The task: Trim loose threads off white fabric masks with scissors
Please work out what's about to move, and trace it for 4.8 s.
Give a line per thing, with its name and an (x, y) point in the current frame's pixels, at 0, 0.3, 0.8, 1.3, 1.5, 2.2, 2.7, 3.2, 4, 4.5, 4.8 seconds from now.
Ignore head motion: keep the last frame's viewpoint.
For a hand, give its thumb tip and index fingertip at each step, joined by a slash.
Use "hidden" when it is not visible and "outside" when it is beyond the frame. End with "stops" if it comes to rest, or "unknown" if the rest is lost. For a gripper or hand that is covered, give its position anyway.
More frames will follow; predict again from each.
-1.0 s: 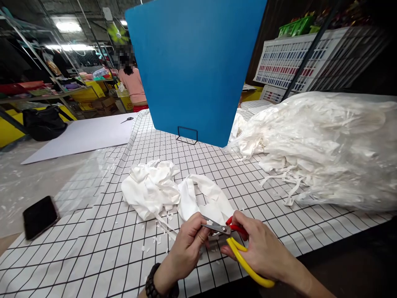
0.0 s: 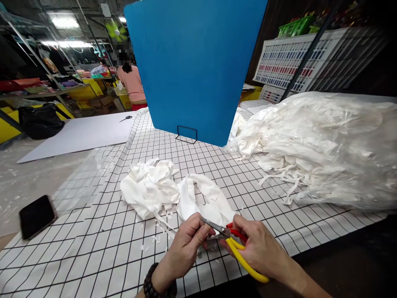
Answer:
scissors with red and yellow handles: (231, 238) (242, 211) (244, 204) (227, 215) (218, 209) (240, 212) (222, 242) (210, 217) (235, 235) (227, 235) (227, 236)
white fabric mask: (205, 205) (204, 211) (208, 216) (202, 212) (200, 212) (200, 217) (186, 224) (179, 229) (176, 222) stops
left hand: (208, 226)/(215, 236) (200, 236)/(203, 251) (187, 237)/(186, 253) (181, 222)/(182, 236) (180, 221)/(184, 227) (150, 218)/(149, 217) (215, 230)/(218, 243) (205, 235)/(209, 238) (202, 224)/(207, 230) (205, 228)/(209, 235) (205, 228)/(211, 236)
right hand: (225, 241)/(241, 239) (228, 214)/(239, 211) (234, 209)/(240, 205) (220, 218)/(229, 209) (220, 212)/(221, 206) (227, 218)/(227, 214) (212, 250)/(221, 242) (204, 225)/(208, 214) (228, 248)/(234, 228) (220, 245)/(228, 229) (219, 247)/(229, 233)

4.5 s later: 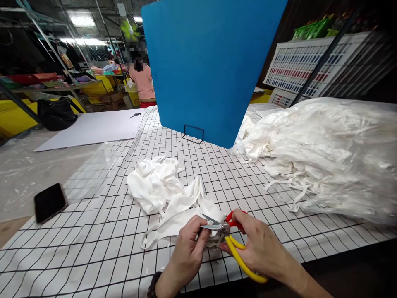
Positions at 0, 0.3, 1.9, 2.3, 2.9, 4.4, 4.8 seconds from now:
scissors with red and yellow handles: (231, 236) (231, 237) (256, 150) (258, 154) (219, 240) (237, 211) (242, 228)
white fabric mask: (185, 218) (185, 218) (157, 182) stops
white fabric mask: hidden hidden hidden hidden (245, 213) (223, 194) (223, 193)
white fabric mask: hidden hidden hidden hidden (254, 173) (260, 184) (260, 184)
left hand: (209, 227)/(213, 234) (210, 227)/(215, 235) (154, 172)/(144, 166) (211, 187)/(211, 191) (238, 205)/(238, 206) (213, 206)/(215, 216) (217, 212)/(221, 220)
right hand: (223, 245)/(233, 230) (222, 247)/(234, 234) (253, 151)/(257, 149) (257, 155)/(260, 152) (226, 247)/(229, 239) (227, 213)/(237, 210) (234, 239)/(246, 226)

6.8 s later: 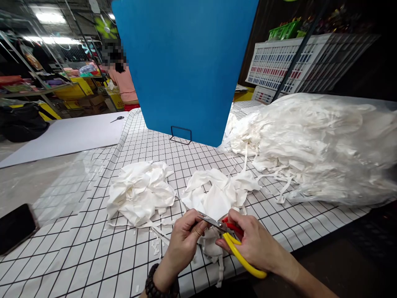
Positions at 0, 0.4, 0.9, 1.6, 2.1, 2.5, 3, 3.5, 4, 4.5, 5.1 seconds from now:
scissors with red and yellow handles: (228, 233) (231, 231) (239, 200) (230, 221) (230, 232) (216, 214) (230, 232) (224, 235) (224, 237) (224, 237) (238, 212)
white fabric mask: (210, 195) (210, 196) (203, 207) (188, 203) (183, 212) (179, 213) (175, 212) (175, 211) (174, 212) (174, 212) (153, 195)
white fabric mask: (211, 243) (211, 243) (211, 243) (211, 243) (211, 243) (211, 243) (211, 243) (211, 243) (211, 243) (211, 243) (210, 225)
left hand: (206, 221)/(209, 232) (206, 219)/(207, 229) (183, 234)/(190, 243) (194, 230)/(199, 244) (200, 227)/(200, 236) (198, 232)/(202, 236) (197, 226)/(202, 233) (201, 230)/(206, 240) (200, 229)/(207, 239) (203, 230)/(209, 239) (152, 182)/(147, 181)
right hand: (219, 243)/(234, 235) (222, 239)/(238, 230) (229, 200)/(235, 194) (229, 220)/(228, 213) (220, 234)/(223, 226) (207, 218)/(213, 208) (223, 239)/(232, 228) (217, 242)/(226, 231) (217, 238)/(227, 233) (220, 237)/(233, 235) (228, 215)/(236, 210)

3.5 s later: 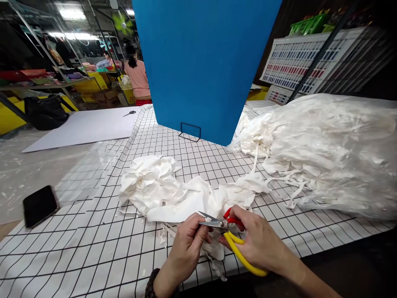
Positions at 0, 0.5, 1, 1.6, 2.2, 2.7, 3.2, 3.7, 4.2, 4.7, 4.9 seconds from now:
scissors with red and yellow handles: (230, 232) (230, 234) (230, 234) (245, 211) (241, 202) (235, 206) (236, 208) (221, 199) (242, 198) (240, 226) (238, 226)
white fabric mask: (183, 204) (182, 205) (183, 205) (162, 188) (156, 185) stops
white fabric mask: (214, 243) (214, 243) (214, 243) (216, 220) (217, 219) (217, 212) (219, 215) (221, 220) (224, 205) (225, 201) (225, 201)
left hand: (208, 225)/(213, 235) (207, 224)/(213, 234) (210, 225)/(215, 234) (163, 174)/(157, 173) (206, 208)/(199, 212) (215, 220)/(221, 228) (220, 215)/(220, 231) (217, 219)/(220, 228) (213, 212)/(218, 219) (217, 215)/(220, 222) (217, 215)/(221, 223)
right hand: (223, 238)/(233, 228) (223, 235)/(234, 231) (226, 234)/(240, 233) (235, 213)/(243, 210) (234, 207)/(240, 202) (224, 206)/(232, 198) (224, 211)/(229, 204) (217, 213)/(219, 198) (228, 207)/(238, 199) (230, 238)/(242, 222) (229, 238)/(242, 222)

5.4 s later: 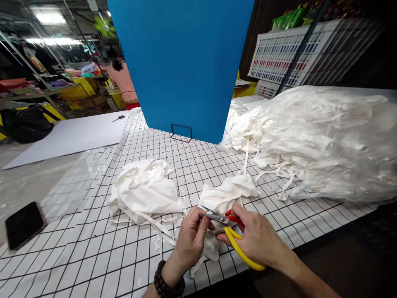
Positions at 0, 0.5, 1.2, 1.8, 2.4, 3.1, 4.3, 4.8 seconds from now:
scissors with red and yellow handles: (230, 227) (234, 225) (236, 171) (226, 172) (218, 201) (223, 207) (202, 195) (220, 214)
white fabric mask: (215, 201) (215, 201) (204, 182) (183, 199) (180, 203) (175, 201) (170, 200) (166, 200)
left hand: (208, 217)/(213, 225) (207, 217)/(212, 225) (152, 169)/(159, 173) (121, 179)/(125, 186) (175, 214)/(178, 228) (202, 197)/(208, 205) (189, 213)/(196, 218) (190, 211)/(196, 214)
right hand: (226, 233)/(233, 223) (228, 228)/(243, 222) (226, 181)/(234, 176) (221, 188)/(225, 183) (215, 207)/(219, 201) (222, 206)/(223, 203) (192, 204)/(202, 195) (212, 223)/(220, 210)

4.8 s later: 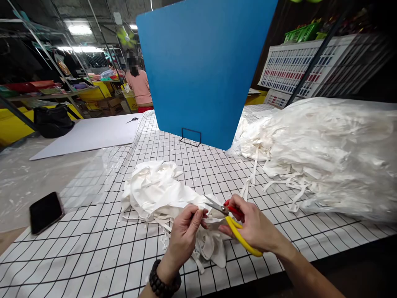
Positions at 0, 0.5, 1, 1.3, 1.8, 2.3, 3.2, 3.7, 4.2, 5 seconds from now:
scissors with red and yellow handles: (230, 218) (227, 224) (227, 226) (227, 227) (229, 226) (261, 202) (242, 206) (279, 200) (251, 206) (239, 228)
white fabric mask: (180, 199) (178, 198) (178, 198) (177, 199) (177, 198) (163, 189) (151, 194) stops
white fabric mask: (213, 238) (213, 238) (213, 238) (213, 238) (213, 238) (213, 238) (219, 223) (231, 194) (220, 193) (221, 197)
left hand: (201, 211)/(207, 216) (205, 216)/(210, 222) (205, 216)/(209, 224) (205, 216)/(209, 225) (205, 218)/(208, 227) (136, 153)/(140, 155) (204, 189)/(203, 197) (235, 171)/(233, 167) (236, 221)/(236, 227) (225, 226)/(228, 230)
right hand: (222, 226)/(231, 214) (220, 233)/(230, 221) (219, 233)/(233, 224) (221, 233)/(234, 227) (222, 233)/(238, 228) (246, 206)/(256, 201) (240, 211)/(245, 204) (267, 199)/(273, 201) (250, 209)/(254, 206) (231, 228)/(236, 220)

